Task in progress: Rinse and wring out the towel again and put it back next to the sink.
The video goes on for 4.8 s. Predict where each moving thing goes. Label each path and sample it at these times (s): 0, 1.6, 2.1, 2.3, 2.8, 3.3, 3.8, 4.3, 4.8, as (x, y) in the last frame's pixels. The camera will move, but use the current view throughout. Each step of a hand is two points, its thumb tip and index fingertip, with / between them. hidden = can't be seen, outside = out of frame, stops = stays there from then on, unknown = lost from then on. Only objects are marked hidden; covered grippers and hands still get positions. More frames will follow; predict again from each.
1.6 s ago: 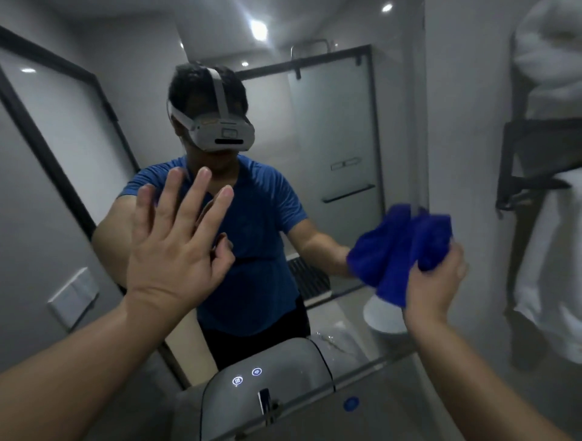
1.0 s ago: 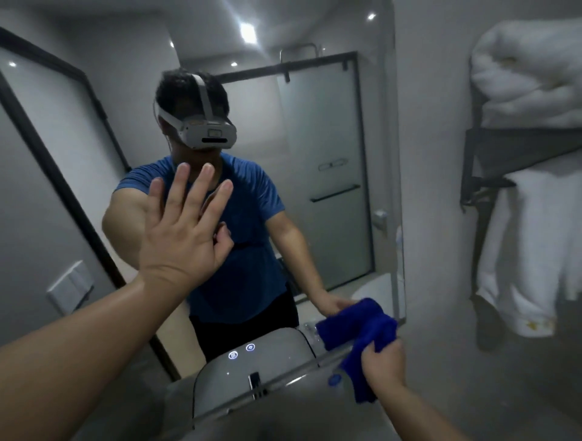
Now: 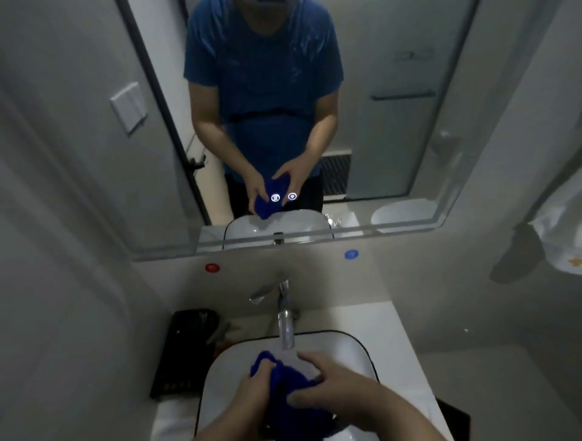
blue towel: (291, 400) (306, 387) (310, 367) (307, 370) (278, 386) (300, 380) (285, 390) (302, 409) (292, 396)
left hand: (279, 361)/(282, 377) (284, 384)/(276, 379) (294, 370)/(296, 378) (298, 362)/(297, 375) (280, 372)/(281, 369) (290, 357)/(293, 362) (246, 305)/(257, 308) (248, 352)/(254, 368) outside/(275, 375)
right hand: (288, 399)/(292, 359) (365, 374)/(366, 381) (360, 374)/(363, 380) (363, 376)/(375, 379) (284, 361)/(279, 368) (290, 357)/(287, 369) (292, 366)/(289, 379) (319, 393)/(322, 404) (290, 379)/(296, 384)

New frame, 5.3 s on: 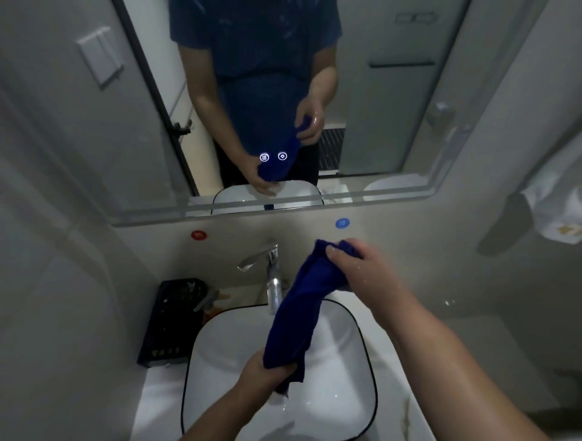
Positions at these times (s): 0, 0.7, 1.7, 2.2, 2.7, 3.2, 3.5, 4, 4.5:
blue towel: (299, 309) (291, 382) (290, 389) (289, 384) (288, 392) (290, 387) (295, 385) (285, 385) (292, 391)
left hand: (299, 374)/(289, 360) (310, 380)/(314, 385) (292, 396)/(285, 377) (292, 410)/(289, 382) (299, 415)/(295, 400) (286, 399)/(286, 379) (289, 401)/(287, 370) (307, 395)/(302, 404) (299, 409)/(293, 408)
right hand: (323, 251)/(328, 261) (318, 398)/(285, 378) (316, 399)/(309, 393) (305, 400)/(297, 358) (309, 394)/(288, 365) (310, 401)/(305, 393) (310, 405)/(306, 395) (299, 404)/(287, 353) (314, 385)/(299, 366)

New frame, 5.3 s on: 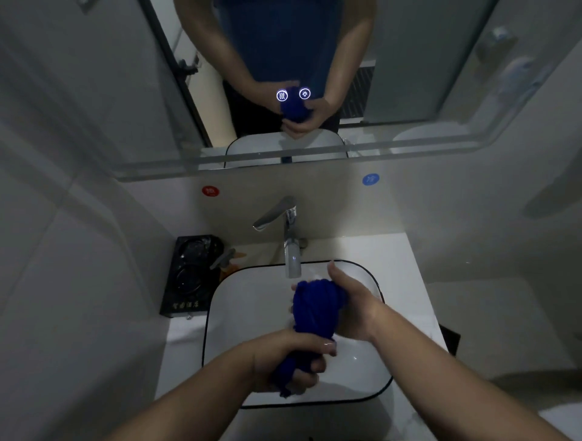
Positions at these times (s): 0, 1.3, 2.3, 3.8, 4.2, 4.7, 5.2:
blue towel: (312, 327) (308, 318) (309, 307) (331, 347) (355, 352) outside (380, 438)
left hand: (334, 352)/(327, 354) (330, 313)/(338, 340) (335, 323)/(326, 314) (309, 317)/(323, 316) (319, 332)/(340, 330) (314, 380)/(327, 389) (307, 387)/(326, 426)
right hand: (323, 263)/(295, 292) (308, 253)/(273, 265) (303, 272)/(289, 275) (317, 309)/(323, 320) (360, 345)/(354, 328) outside/(373, 387) (416, 348)/(389, 357)

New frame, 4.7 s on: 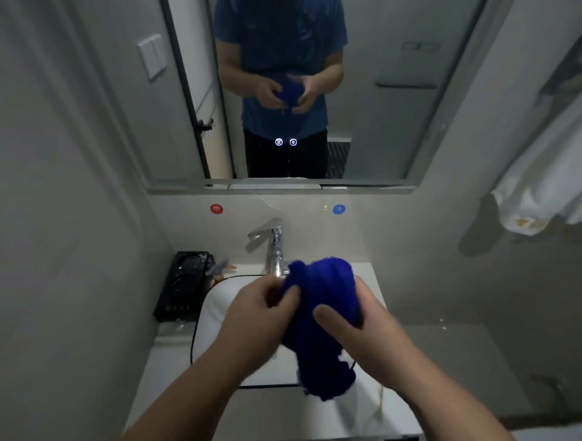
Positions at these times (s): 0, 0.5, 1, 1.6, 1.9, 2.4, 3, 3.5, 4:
blue towel: (320, 323) (325, 313) (350, 293) (343, 311) (340, 328) (334, 348) (351, 300) (436, 361) (368, 334)
left hand: (289, 284)/(296, 291) (286, 265)/(294, 284) (306, 295)/(310, 299) (293, 268)/(304, 285) (308, 258)/(324, 245) (336, 274)/(348, 270) (266, 229)/(285, 228) (375, 349)/(350, 260) (324, 282)/(348, 279)
right hand: (320, 304)/(321, 277) (349, 271)/(335, 283) (372, 246)/(357, 251) (360, 274)/(353, 267) (378, 306)/(354, 295) (370, 309)/(356, 312) (430, 269)/(420, 259) (399, 275)/(385, 284) (385, 271)/(393, 277)

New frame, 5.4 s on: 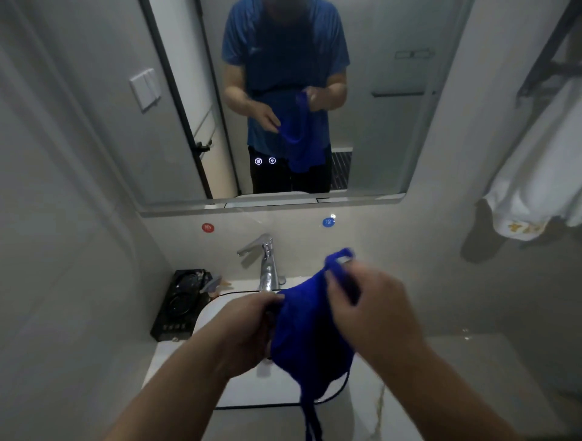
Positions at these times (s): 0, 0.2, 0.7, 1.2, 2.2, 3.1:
blue towel: (309, 332) (283, 313) (268, 326) (297, 313) (295, 326) (349, 316)
left hand: (290, 301)/(293, 309) (283, 266)/(295, 289) (277, 298)/(285, 278) (277, 251)/(284, 267) (266, 285)/(276, 302) (318, 292)/(332, 286)
right hand: (330, 281)/(343, 296) (280, 355)/(269, 322) (305, 278)/(292, 266) (295, 310)/(291, 291) (307, 274)/(309, 265) (359, 305)/(360, 299)

